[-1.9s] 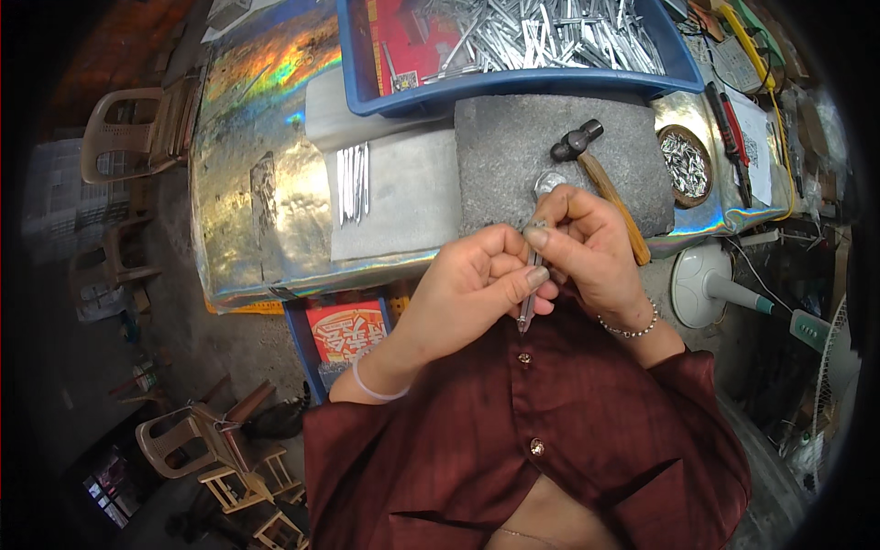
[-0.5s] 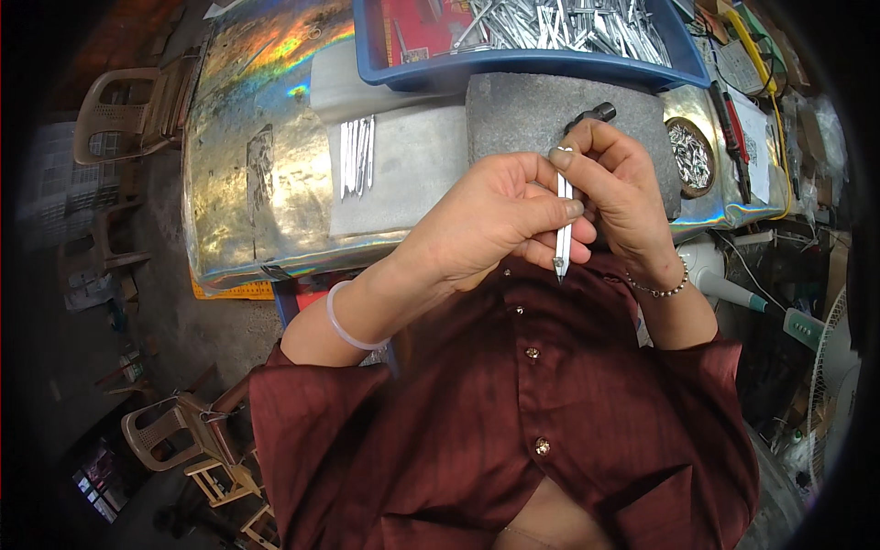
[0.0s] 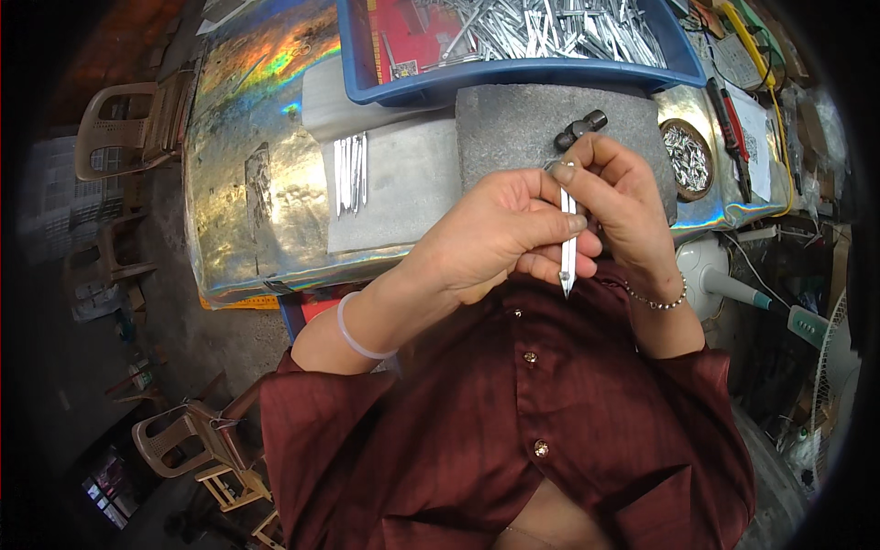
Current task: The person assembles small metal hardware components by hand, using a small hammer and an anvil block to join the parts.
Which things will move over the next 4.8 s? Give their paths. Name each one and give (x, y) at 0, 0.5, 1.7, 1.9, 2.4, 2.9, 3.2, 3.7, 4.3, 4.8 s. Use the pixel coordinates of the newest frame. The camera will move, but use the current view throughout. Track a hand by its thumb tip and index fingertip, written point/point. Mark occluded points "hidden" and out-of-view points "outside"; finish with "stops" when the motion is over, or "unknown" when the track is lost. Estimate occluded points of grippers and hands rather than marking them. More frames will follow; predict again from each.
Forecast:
slim silver metal piece: (565, 242) (588, 267) (582, 252) (561, 247) (299, 214) (270, 217) stops
slim silver metal piece: (572, 242) (595, 266) (590, 251) (569, 246) (503, 230) (465, 256) (438, 235) (457, 253) (480, 257) (437, 229)
left hand: (580, 219)/(582, 212) (601, 243)/(605, 238) (587, 228)/(597, 217) (566, 227)/(571, 219) (311, 217)/(310, 205) (350, 225)/(355, 215) (440, 242)/(448, 216) (468, 257)/(482, 266) (491, 263)/(504, 278) (433, 221)/(458, 217)
right hand: (560, 171)/(567, 180) (591, 201)/(594, 204) (574, 186)/(576, 194) (556, 180)/(559, 189) (516, 176)/(522, 182) (475, 194)/(481, 201) (462, 173)/(462, 187) (475, 211)/(469, 206) (474, 234)/(476, 232) (467, 271)/(448, 262)

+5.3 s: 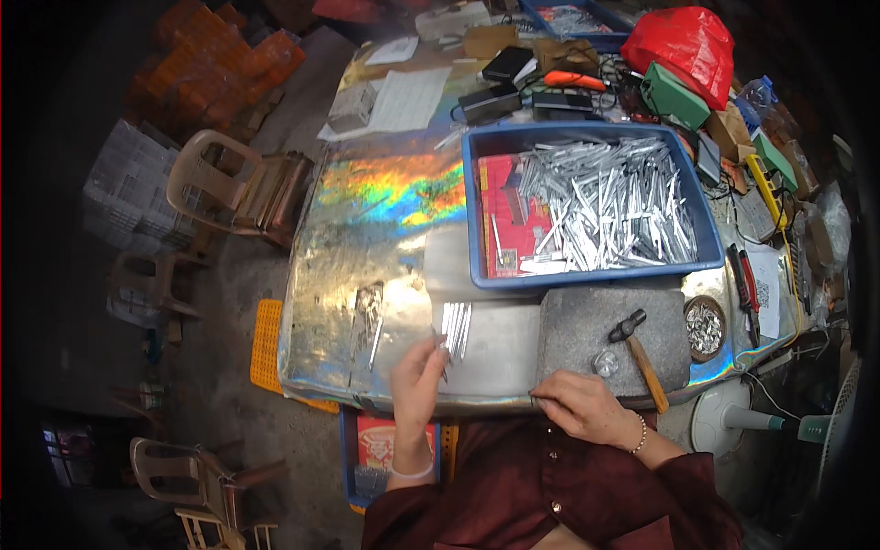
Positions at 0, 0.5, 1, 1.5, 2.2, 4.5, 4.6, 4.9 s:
slim silver metal piece: (441, 360) (447, 326) stops
left hand: (442, 350)/(446, 341) (452, 333)/(447, 320) (440, 345)/(436, 333) (436, 348)/(429, 338) (425, 346)/(421, 338) (499, 251)/(497, 250) stops
right hand: (546, 406)/(538, 394) (550, 415)/(544, 405) (544, 413)/(538, 401) (585, 406)/(581, 396) (634, 373)/(639, 343) (636, 381)/(641, 372) stops

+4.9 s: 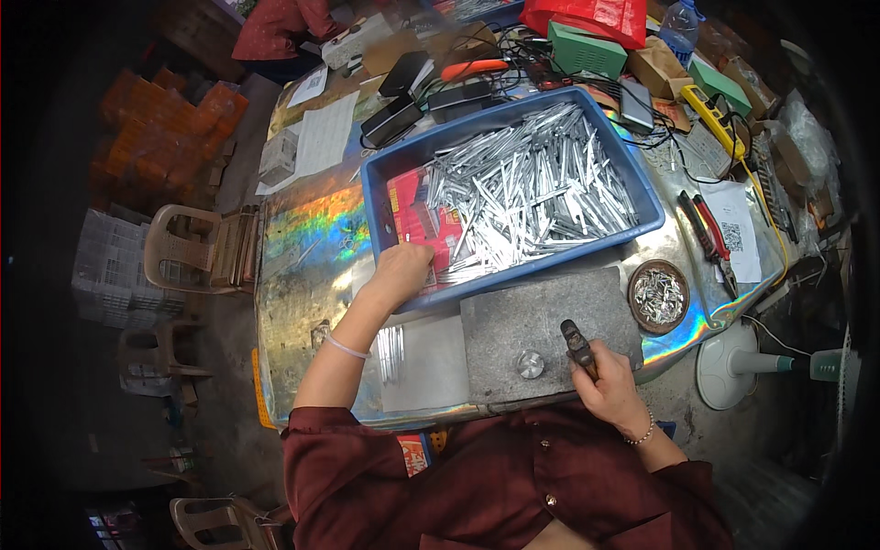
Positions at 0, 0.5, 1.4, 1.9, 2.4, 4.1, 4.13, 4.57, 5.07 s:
small hammer with wooden handle: (584, 357) (582, 356) (588, 351) (664, 307) (657, 276) (691, 282) (691, 280) (690, 277) (683, 280)
slim silver metal piece: hidden (440, 229) (490, 347) (472, 356) (471, 360) (483, 376) (482, 375) (500, 372) (498, 370)
left hand: (427, 264)/(424, 262) (454, 249)/(447, 245) (492, 376)/(497, 358) (488, 366)/(485, 358) (485, 370)/(484, 363) (491, 385)/(497, 371) (493, 386)/(499, 372) (506, 382)/(510, 367) (508, 381)/(511, 366)
right hand: (579, 370)/(582, 357) (576, 365)/(581, 354) (579, 360)/(586, 355) (645, 316)/(653, 306) (654, 287)/(663, 279) (677, 272)/(676, 282) (677, 272)/(677, 283) (673, 274)/(675, 278) (664, 280)/(668, 279)

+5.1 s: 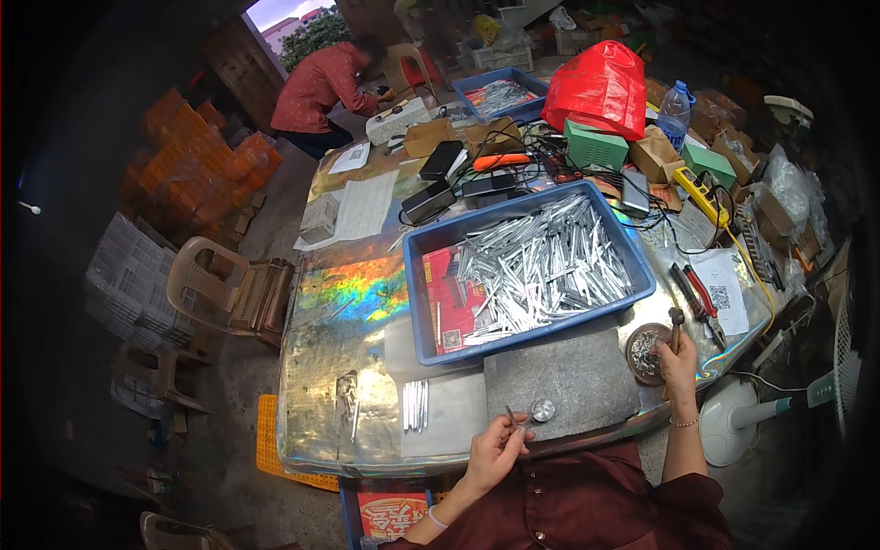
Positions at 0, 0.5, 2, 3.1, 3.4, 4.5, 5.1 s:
small hammer with wooden handle: (675, 340) (668, 343) (589, 365) (597, 371) stops
slim silver metal piece: (513, 421) (512, 421) (516, 424) (514, 422) (516, 424) (518, 422) (529, 405)
left hand: (521, 430)/(524, 418) (521, 431)/(522, 418) (521, 433)/(524, 419) (522, 431)/(524, 421) (522, 432)/(524, 421) (524, 430)/(527, 418) (536, 413)/(540, 402)
right hand: (659, 341)/(662, 341) (660, 347)/(668, 346) (591, 379)/(595, 355) (546, 416)/(551, 403) (543, 417)/(552, 400) (549, 408)/(550, 395) (537, 428)/(541, 398)

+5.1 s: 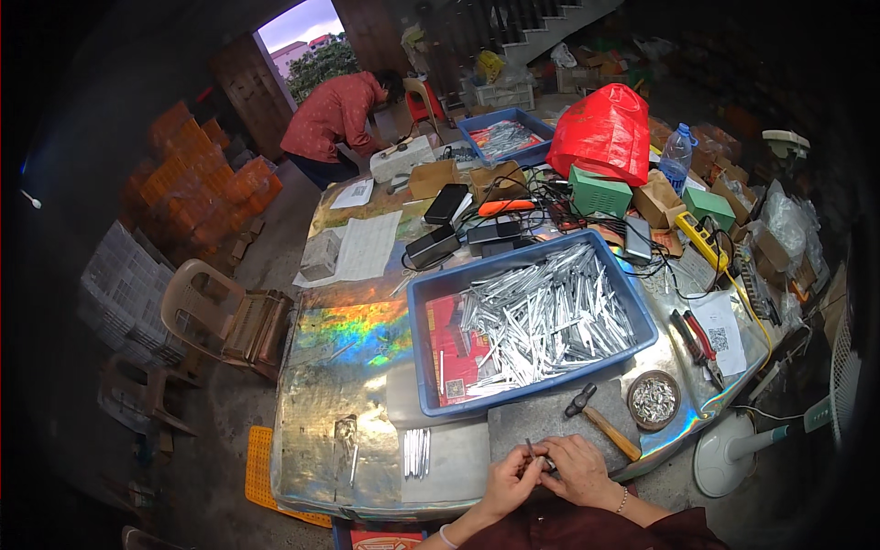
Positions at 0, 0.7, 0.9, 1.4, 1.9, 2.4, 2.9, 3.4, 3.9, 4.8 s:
right hand: (540, 475)/(545, 447) (546, 473)/(548, 446) (548, 472)/(551, 444) (547, 472)/(552, 442) (547, 470)/(551, 441) (549, 471)/(553, 443) (550, 469)/(553, 440) (551, 468)/(554, 441) (555, 462)/(555, 441) (549, 467)/(552, 442)

